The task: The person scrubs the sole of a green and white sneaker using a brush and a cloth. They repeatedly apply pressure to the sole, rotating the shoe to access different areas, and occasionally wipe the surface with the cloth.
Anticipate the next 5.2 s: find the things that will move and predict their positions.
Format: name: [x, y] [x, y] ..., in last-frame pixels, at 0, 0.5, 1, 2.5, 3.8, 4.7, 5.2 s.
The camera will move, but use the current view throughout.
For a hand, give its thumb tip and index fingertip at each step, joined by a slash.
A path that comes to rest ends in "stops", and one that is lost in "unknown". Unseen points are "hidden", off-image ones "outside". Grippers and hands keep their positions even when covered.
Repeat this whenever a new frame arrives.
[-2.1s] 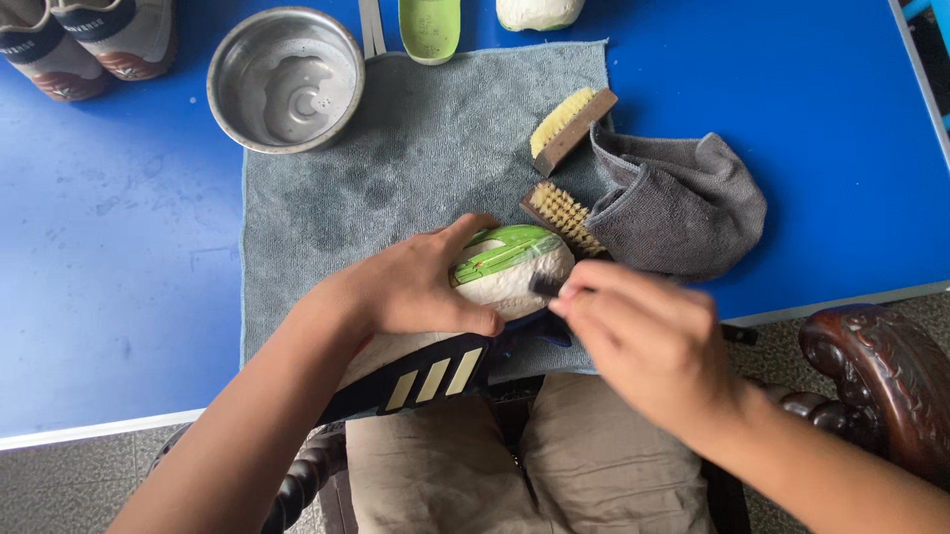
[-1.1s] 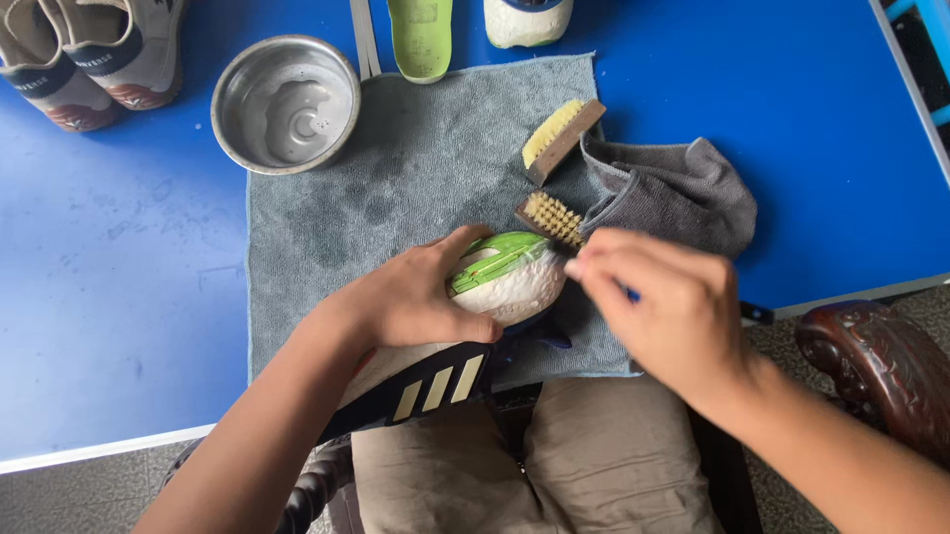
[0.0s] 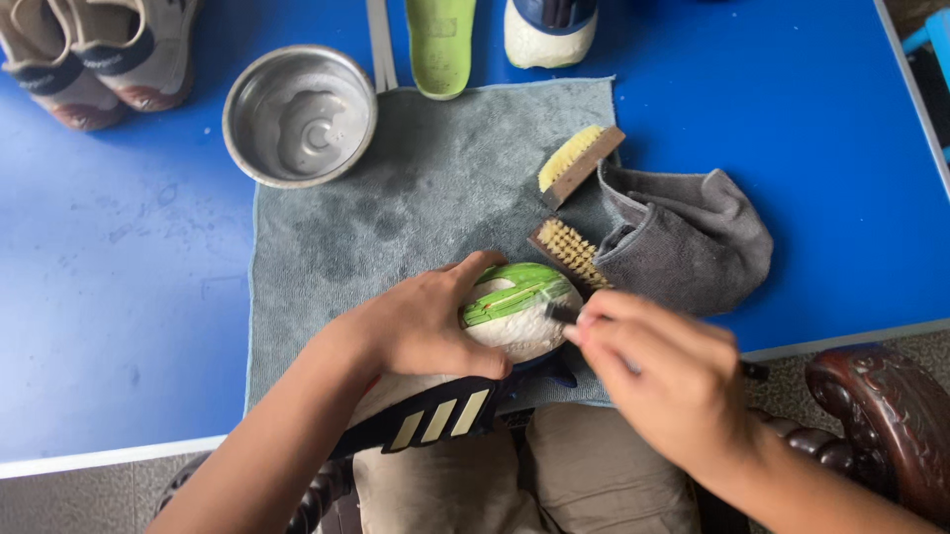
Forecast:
navy sneaker with green and white sole: [442, 377] [438, 374] [441, 371] [440, 373] [445, 378] [470, 409] [473, 409]
small black scrubbing brush: [653, 343] [662, 334] [663, 316] [639, 362] [636, 362] [677, 340] [669, 352]
left hand: [504, 370]/[507, 268] [500, 373]/[509, 270] [506, 369]/[508, 265] [507, 372]/[509, 266] [515, 375]/[511, 261] [567, 375]/[494, 266] [568, 374]/[493, 264]
right hand: [573, 323]/[596, 350] [588, 308]/[595, 321] [577, 300]/[592, 312] [549, 357]/[556, 361] [543, 341]/[550, 357] [576, 317]/[589, 326] [563, 330]/[575, 347]

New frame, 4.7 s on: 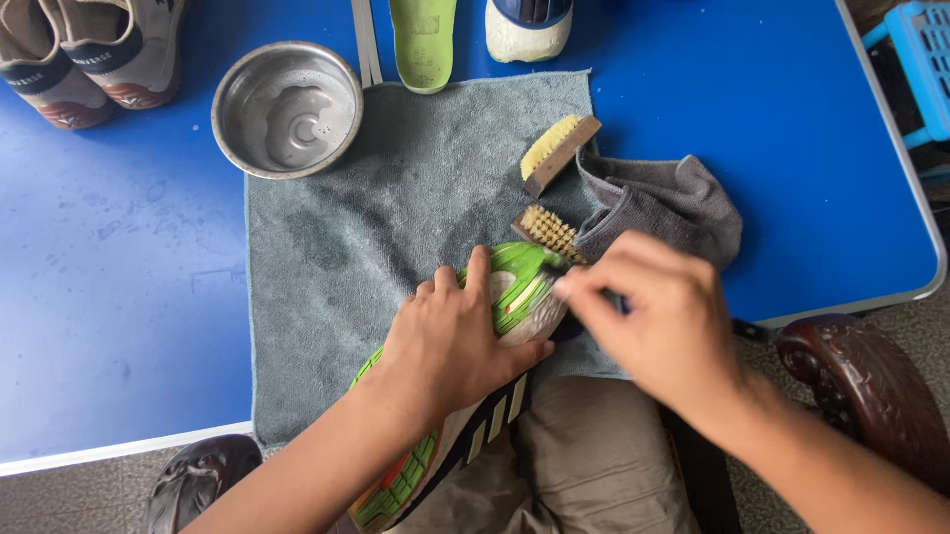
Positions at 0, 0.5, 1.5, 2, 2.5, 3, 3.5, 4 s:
small black scrubbing brush: [650, 301] [643, 313] [629, 327] [631, 327] [645, 307] [647, 293] [647, 296] [654, 285]
right hand: [556, 286]/[569, 294] [545, 299]/[556, 314] [535, 323]/[553, 328] [538, 309]/[563, 339] [553, 296]/[573, 303] [565, 272]/[583, 282] [564, 272]/[584, 284] [569, 259]/[591, 270]

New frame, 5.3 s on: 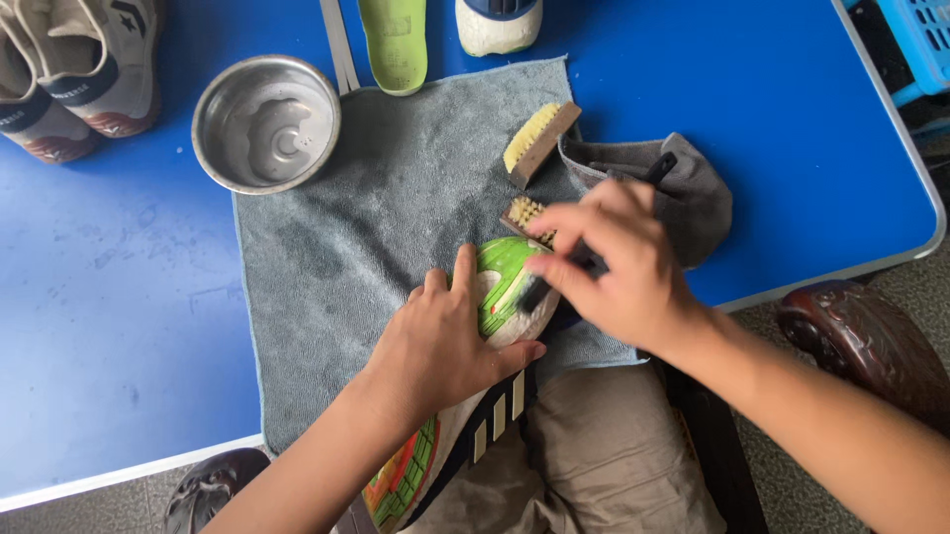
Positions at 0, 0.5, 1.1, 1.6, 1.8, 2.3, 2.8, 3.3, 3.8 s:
small black scrubbing brush: [597, 233] [607, 229] [598, 255] [618, 218] [614, 216] [600, 243] [612, 235] [630, 209] [641, 205]
left hand: [544, 350]/[466, 244] [546, 350]/[468, 247] [546, 351]/[468, 247] [545, 350]/[468, 246] [544, 349]/[471, 249] [547, 358]/[469, 246] [546, 364]/[474, 247] [547, 364]/[473, 247] [550, 372]/[479, 252]
right hand: [524, 265]/[535, 232] [538, 252]/[562, 238] [523, 264]/[537, 248] [546, 218]/[570, 209] [552, 233]/[572, 201] [539, 243]/[564, 213] [554, 225]/[558, 232] [565, 202]/[575, 188] [578, 197]/[579, 189]

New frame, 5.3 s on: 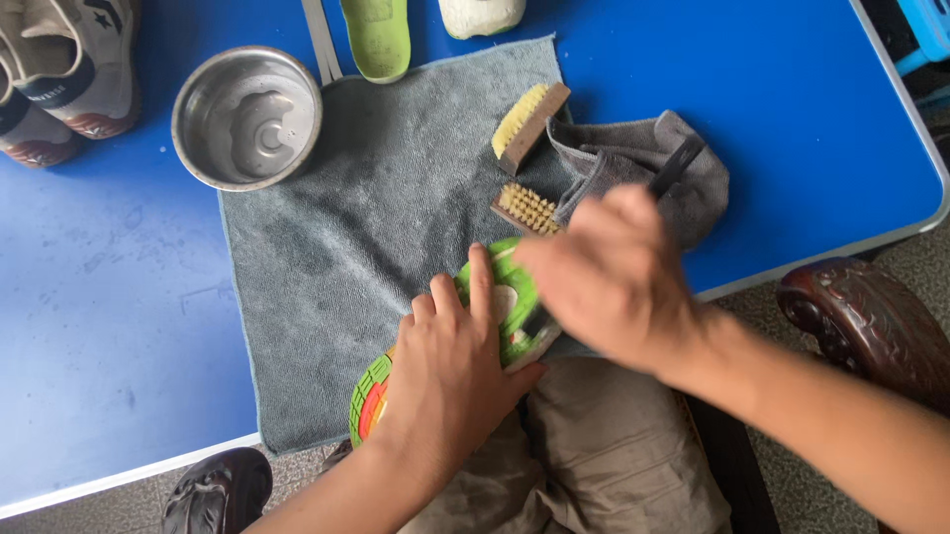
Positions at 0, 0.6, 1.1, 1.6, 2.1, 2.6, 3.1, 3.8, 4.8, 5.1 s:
small black scrubbing brush: [612, 234] [617, 228] [635, 196] [606, 177] [640, 184] [607, 286] [594, 275] [579, 304] [693, 165] [690, 153]
dark grey wiping cloth: [647, 175] [647, 175] [647, 175] [647, 175] [628, 190] [536, 226] [548, 223] [547, 225] [693, 105] [695, 105]
left hand: [543, 374]/[476, 246] [549, 372]/[481, 246] [567, 372]/[484, 249] [545, 330]/[470, 253] [536, 316]/[477, 205] [536, 311]/[488, 241] [493, 268]/[504, 269] [488, 316]/[503, 253] [394, 253]/[337, 274] [412, 285]/[335, 280]
right hand: [544, 235]/[526, 259] [529, 227]/[539, 233] [582, 196]/[599, 205] [593, 185]/[587, 171] [608, 197]/[600, 182] [567, 312]/[527, 276] [564, 300]/[536, 251] [542, 316]/[533, 268] [661, 180]/[663, 134] [637, 174]/[652, 134]

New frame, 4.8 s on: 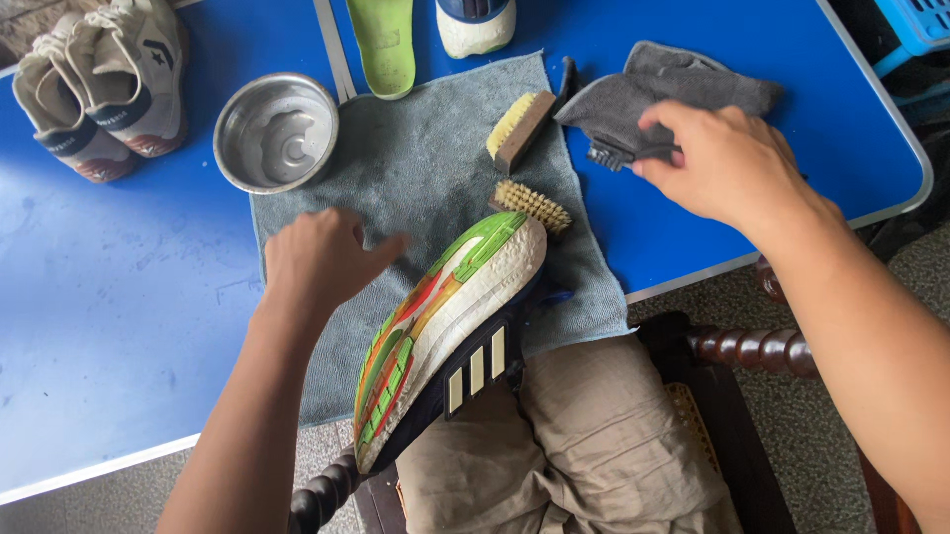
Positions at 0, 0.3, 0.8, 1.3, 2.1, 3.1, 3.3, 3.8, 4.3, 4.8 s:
small black scrubbing brush: [668, 154] [661, 142] [484, 144] [346, 105] [602, 136] [570, 187] [575, 183] [567, 184] [564, 186] [576, 176]
left hand: [401, 240]/[350, 261] [417, 271]/[350, 269] [334, 292]/[279, 272] [314, 278]/[250, 266] [529, 316]/[456, 226] [522, 311]/[456, 269] [526, 311]/[456, 265] [526, 307]/[456, 268] stops
right hand: [639, 168]/[641, 128] [614, 162]/[629, 128] [483, 152]/[462, 132] [355, 101]/[324, 104] [562, 144]/[611, 151] [501, 237]/[548, 215] [504, 226]/[557, 212] [497, 236]/[543, 217] [495, 238]/[546, 220] [506, 220]/[553, 206]

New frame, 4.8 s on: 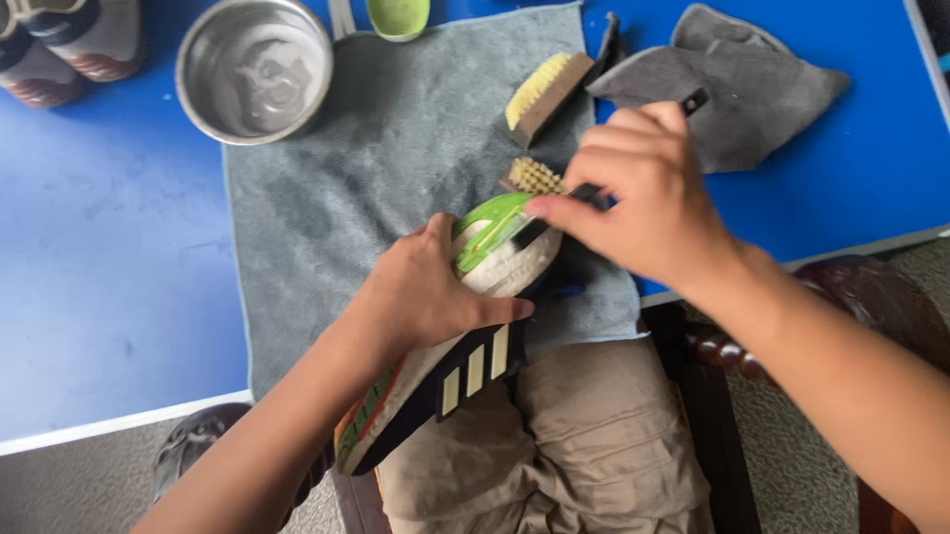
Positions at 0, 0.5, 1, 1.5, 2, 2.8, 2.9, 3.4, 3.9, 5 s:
small black scrubbing brush: [609, 171] [610, 155] [610, 167] [612, 158] [621, 175] [612, 190] [627, 183] [634, 177] [644, 166] [623, 186]
right hand: [522, 214]/[577, 203] [530, 198]/[578, 185] [515, 207]/[576, 200] [524, 178]/[593, 198] [523, 174]/[592, 219] [531, 193]/[603, 220] [546, 183]/[616, 214] [573, 171]/[629, 214] [582, 149]/[635, 200] [556, 164]/[598, 214]

